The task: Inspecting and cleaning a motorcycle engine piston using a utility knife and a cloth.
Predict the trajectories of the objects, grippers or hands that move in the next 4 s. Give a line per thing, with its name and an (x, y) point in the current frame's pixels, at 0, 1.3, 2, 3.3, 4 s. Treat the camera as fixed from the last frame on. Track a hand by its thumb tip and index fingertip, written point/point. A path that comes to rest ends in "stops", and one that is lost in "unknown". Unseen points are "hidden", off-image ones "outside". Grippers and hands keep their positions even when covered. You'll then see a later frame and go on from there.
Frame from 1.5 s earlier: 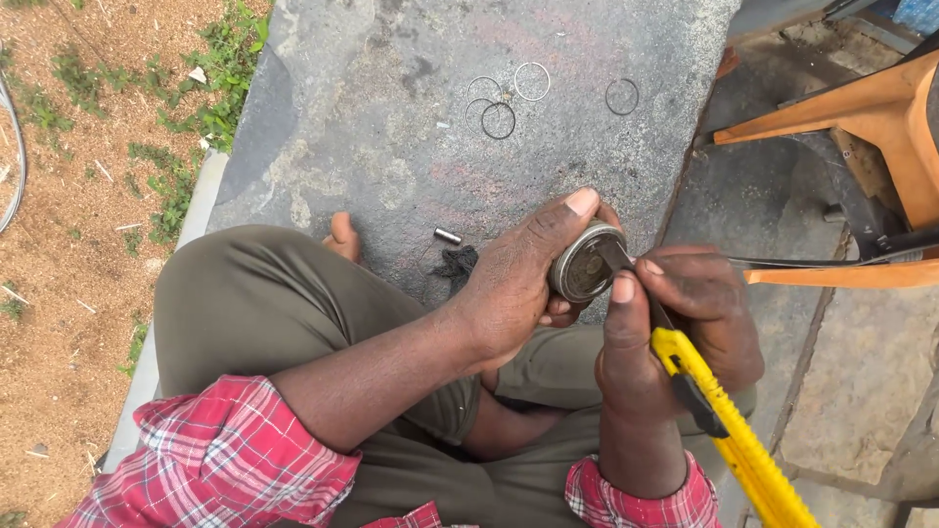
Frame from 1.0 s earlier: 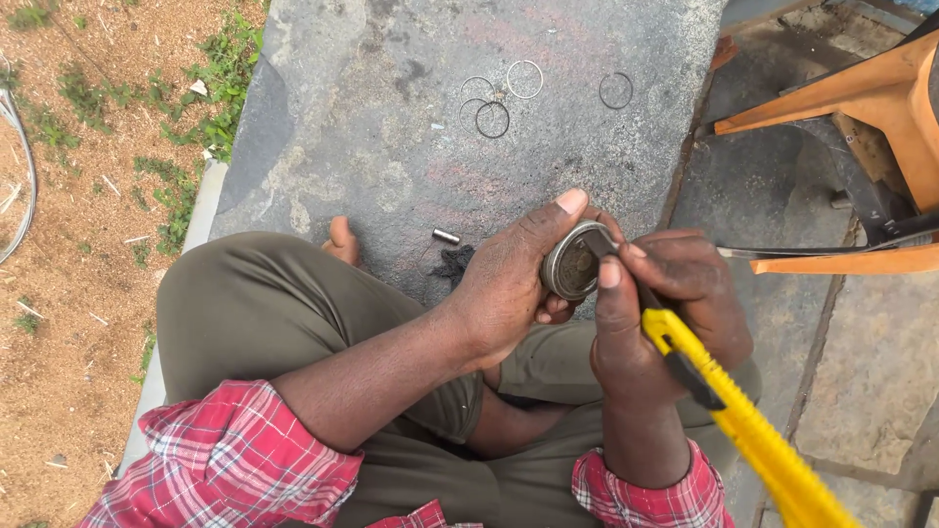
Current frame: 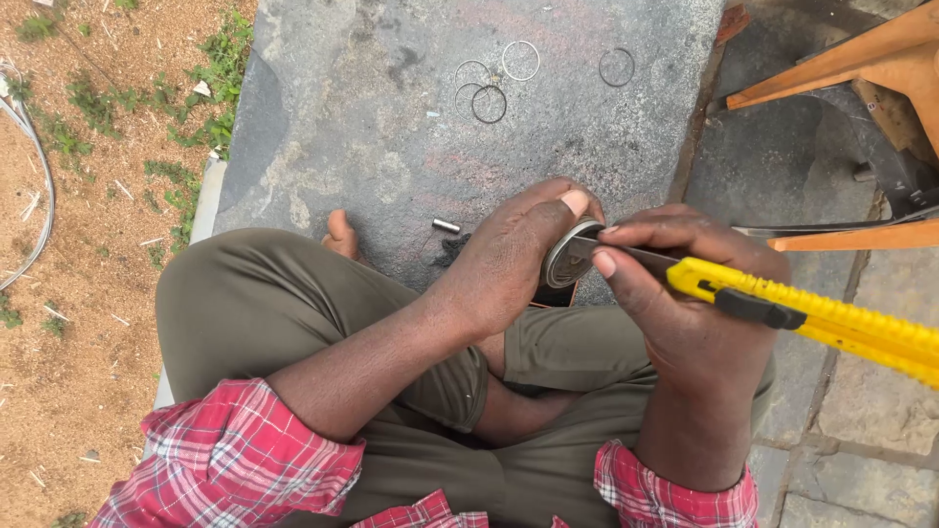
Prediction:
yellow utility knife: (785, 311) (783, 311) (779, 285) (772, 262) (769, 267)
left hand: (565, 197)/(594, 234) (577, 189)/(591, 228) (568, 187)/(587, 229) (556, 201)/(574, 238) (559, 193)/(567, 244)
right hand: (607, 254)/(629, 239) (596, 242)/(612, 236) (596, 230)/(608, 223) (602, 217)/(613, 212) (604, 217)/(613, 211)

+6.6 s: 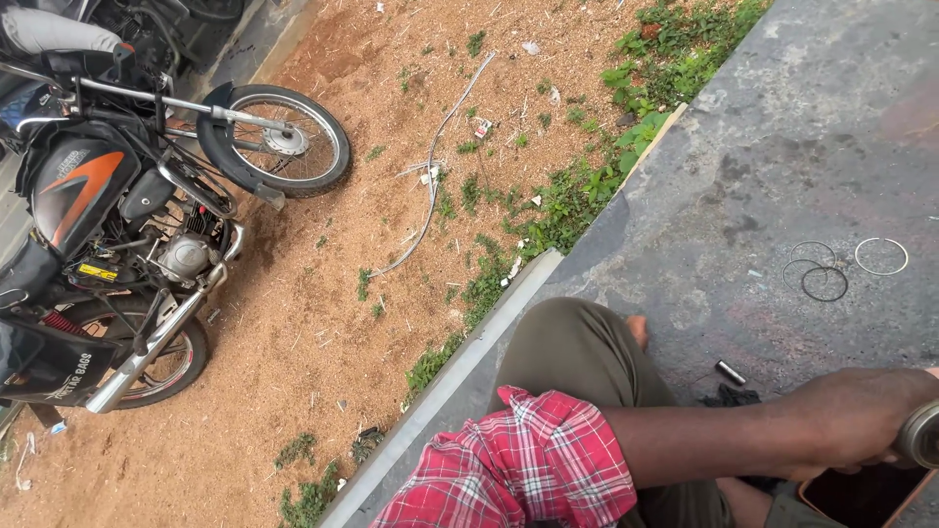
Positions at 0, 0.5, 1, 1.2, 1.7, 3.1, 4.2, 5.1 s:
metal engine piston: (921, 436) (913, 400) (901, 385) (896, 402) (925, 393) outside outside outside
left hand: (933, 416)/outside (916, 351)/(913, 417) (885, 349)/(931, 355) (855, 371)/(934, 375) (884, 361)/outside outside outside outside

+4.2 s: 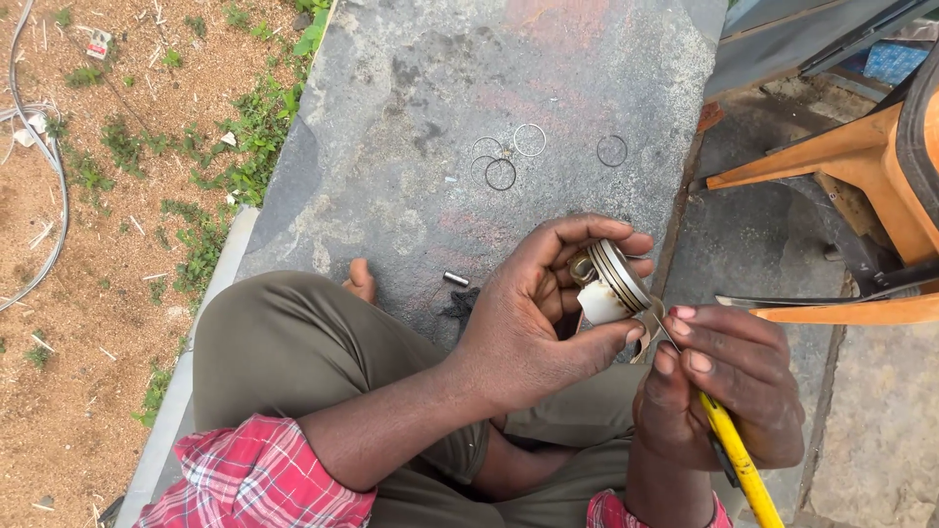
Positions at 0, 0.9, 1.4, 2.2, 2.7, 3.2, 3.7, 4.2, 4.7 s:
metal engine piston: (609, 283) (599, 284) (598, 285) (590, 275) (586, 268) (597, 282) (585, 250) (563, 230) (658, 386)
yellow utility knife: (729, 437) (714, 437) (724, 442) (708, 434) (702, 434) (693, 423) (704, 411) (721, 420) (869, 449)
left hand: (632, 332)/(622, 228) (626, 331)/(610, 231) (619, 325)/(612, 239) (612, 315)/(605, 230) (607, 312)/(599, 212) (615, 314)/(611, 224) (606, 292)/(590, 207) (526, 203)/(594, 210) (634, 417)/(707, 394)
right hand: (669, 347)/(692, 357) (660, 339)/(677, 344) (653, 351)/(686, 352) (652, 336)/(675, 342) (643, 335)/(667, 344) (635, 321)/(657, 321) (637, 298)/(657, 306) (659, 321)/(689, 326) (835, 335)/(856, 354)

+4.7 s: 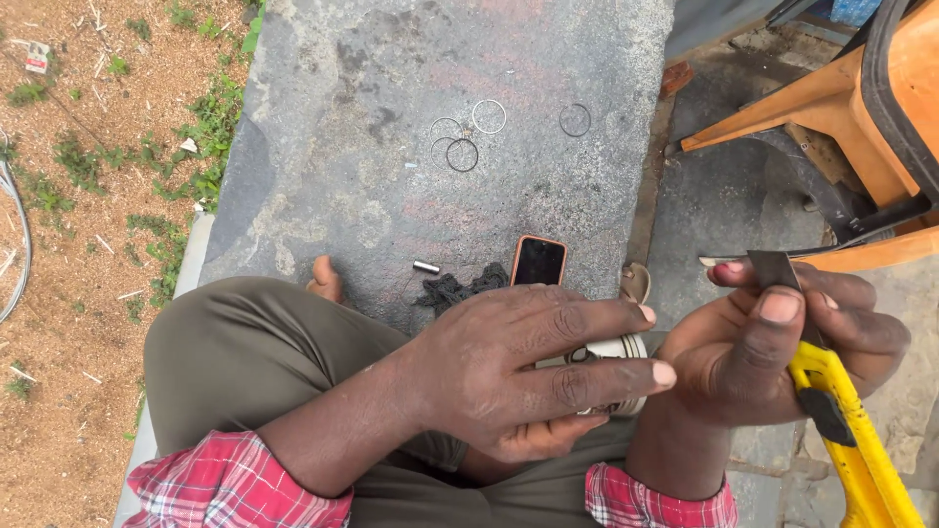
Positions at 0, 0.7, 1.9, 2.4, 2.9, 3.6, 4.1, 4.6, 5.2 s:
metal engine piston: (609, 367) (611, 374) (567, 264) (558, 248) (557, 251) (541, 230) (555, 228) (571, 239) (565, 257)
yellow utility knife: (833, 408) (804, 400) (694, 412) (660, 402) (661, 393) (684, 383) (671, 339) (679, 346) (675, 382)
left hand: (591, 399)/(652, 371) (591, 416)/(659, 402) (584, 311)/(573, 211) (553, 257)/(565, 210) (516, 220)/(566, 239) (549, 246)/(546, 195) (536, 221)/(555, 192) (551, 229)/(559, 207) (554, 254)/(559, 216)
right hand: (791, 294)/(818, 311) (745, 289)/(773, 299) (618, 300)/(649, 304) (585, 291)/(611, 290) (583, 288)/(608, 286) (589, 261)/(611, 272) (605, 256)/(618, 272) (614, 253)/(622, 275) (619, 302)/(644, 305)

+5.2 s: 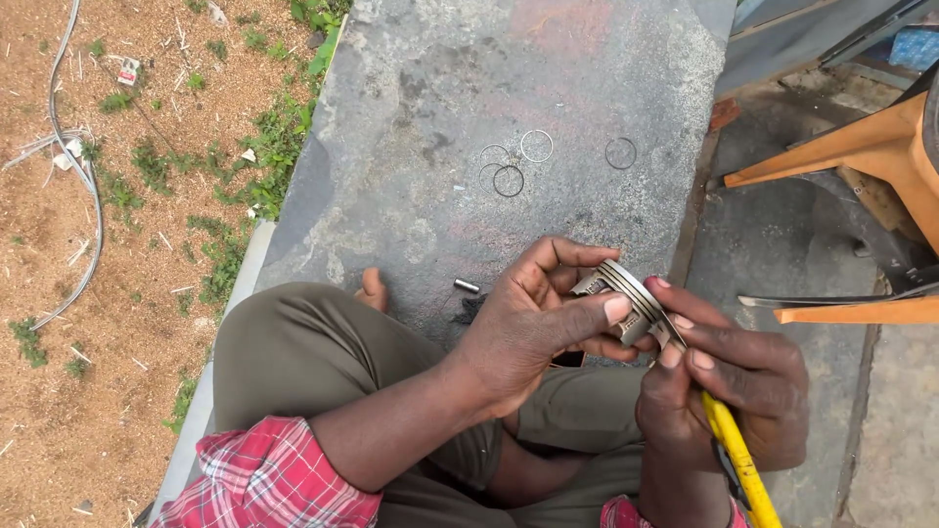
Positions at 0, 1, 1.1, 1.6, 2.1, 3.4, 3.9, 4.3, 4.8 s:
metal engine piston: (619, 301) (587, 262) (592, 266) (608, 284) (572, 262) (561, 299) (556, 296) (558, 295) (569, 295)
yellow utility knife: (731, 440) (694, 428) (705, 435) (715, 441) (800, 434) (759, 353) (749, 348) (753, 342) (771, 358)
left hand: (609, 298)/(615, 259) (551, 250)/(591, 262) (557, 252)/(596, 259) (601, 303)/(608, 267) (516, 227)/(608, 235) (559, 247)/(589, 275) (549, 247)/(582, 268) (550, 249)/(581, 268) (560, 250)/(590, 263)
right hand: (674, 352)/(700, 357) (629, 318)/(645, 320) (635, 317)/(655, 325) (644, 335)/(664, 333) (684, 313)/(709, 317) (604, 313)/(613, 298) (599, 315)/(601, 299) (603, 306)/(607, 288) (633, 295)/(633, 278)

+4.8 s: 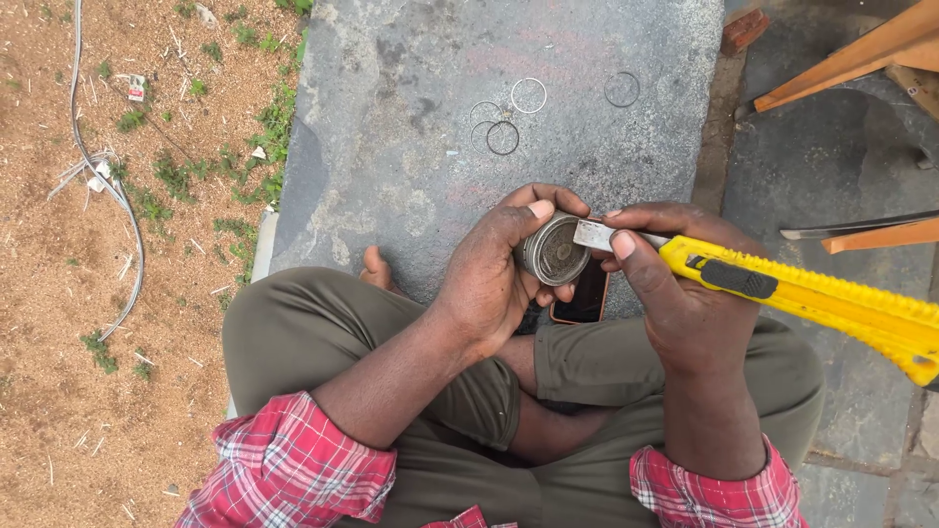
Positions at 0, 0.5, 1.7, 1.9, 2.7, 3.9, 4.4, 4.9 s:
metal engine piston: (555, 249) (562, 253) (553, 253) (551, 252) (574, 236) (599, 246) (604, 239) (639, 251)
yellow utility knife: (778, 287) (753, 288) (704, 346) (706, 344) (699, 245) (669, 176) (643, 186) (641, 182)
left hand: (538, 204)/(575, 212) (537, 229)/(579, 207) (524, 237)/(576, 203) (523, 235)/(574, 199) (593, 242)/(588, 183) (597, 224)/(608, 208) (603, 231)/(615, 198) (619, 243)/(624, 210)
right hand: (618, 239)/(619, 222) (613, 237)/(616, 229) (570, 253)/(586, 239) (568, 256)/(583, 243) (642, 230)/(658, 221) (690, 207)/(678, 190) (665, 203)/(662, 184) (661, 204)/(654, 185)

